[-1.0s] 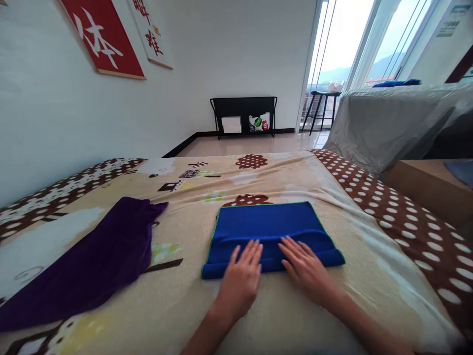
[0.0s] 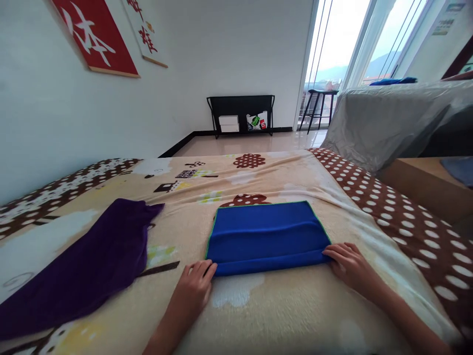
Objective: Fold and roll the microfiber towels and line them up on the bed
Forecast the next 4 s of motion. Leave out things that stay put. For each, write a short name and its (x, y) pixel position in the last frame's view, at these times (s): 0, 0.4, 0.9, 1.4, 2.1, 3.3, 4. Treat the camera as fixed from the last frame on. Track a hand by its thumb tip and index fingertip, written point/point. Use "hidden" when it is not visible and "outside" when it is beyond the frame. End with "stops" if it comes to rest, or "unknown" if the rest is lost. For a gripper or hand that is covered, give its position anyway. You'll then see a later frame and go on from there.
blue towel with green trim: (266, 237) (266, 238) (268, 252) (267, 251) (267, 252) (263, 241) (265, 240)
left hand: (204, 276)/(216, 265) (200, 277)/(212, 272) (230, 294)/(243, 274) (229, 298)/(236, 274) (255, 283)/(261, 261) (221, 261)/(230, 251) (254, 261)/(261, 243)
right hand: (333, 258)/(322, 254) (336, 259)/(329, 259) (317, 276)/(298, 258) (312, 288)/(301, 264) (289, 278)/(281, 257) (313, 250)/(303, 242) (276, 261)/(271, 244)

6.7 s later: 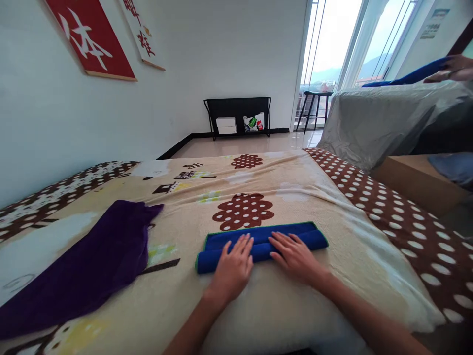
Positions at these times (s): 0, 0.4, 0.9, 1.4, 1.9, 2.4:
blue towel with green trim: (262, 246) (264, 245) (261, 234) (261, 229) (283, 223) (283, 225)
left hand: (245, 258)/(250, 240) (214, 266)/(220, 247) (227, 237)/(234, 228) (223, 245)/(223, 227) (241, 267)/(240, 266) (288, 314)/(282, 301)
right hand: (278, 252)/(274, 236) (316, 250)/(309, 230) (296, 227)/(290, 223) (298, 231)/(294, 217) (320, 204)/(321, 203) (290, 51)/(305, 92)

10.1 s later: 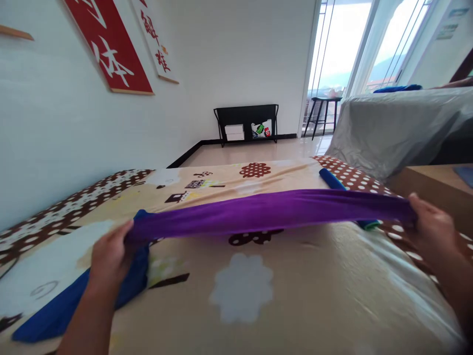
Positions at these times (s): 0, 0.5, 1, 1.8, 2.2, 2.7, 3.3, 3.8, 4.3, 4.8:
purple towel: (270, 212) (267, 236) (263, 267) (260, 268) (258, 264) stops

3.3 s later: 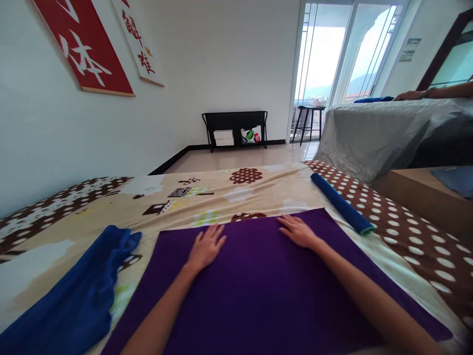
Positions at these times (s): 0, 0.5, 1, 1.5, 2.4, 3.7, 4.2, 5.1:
left hand: (224, 240)/(225, 228) (182, 243)/(180, 231) (181, 244)/(180, 232) (244, 233)/(243, 222) (206, 237)/(203, 227) (243, 234)/(241, 223) (185, 244)/(182, 232) (204, 300)/(208, 269)

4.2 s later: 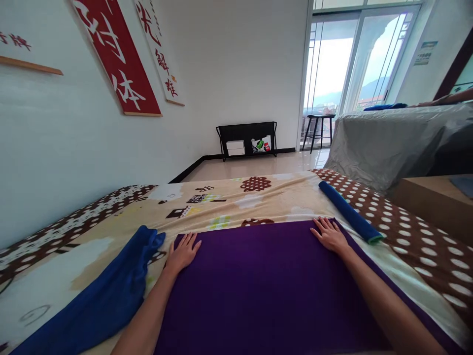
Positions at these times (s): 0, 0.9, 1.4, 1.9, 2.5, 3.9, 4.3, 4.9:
purple towel: (265, 285) (265, 285) (265, 285) (265, 285) (265, 285) (268, 288) (268, 284) (273, 273)
left hand: (202, 243)/(199, 233) (218, 291)/(222, 265) (182, 328)/(180, 298) (179, 314)/(176, 283) (197, 242)/(193, 233) (256, 231)/(254, 227) (264, 227)/(261, 222) (233, 187)/(234, 186)
right hand: (313, 229)/(314, 219) (309, 287)/(304, 263) (360, 312)/(347, 284) (345, 296)/(335, 267) (321, 230)/(324, 219) unknown

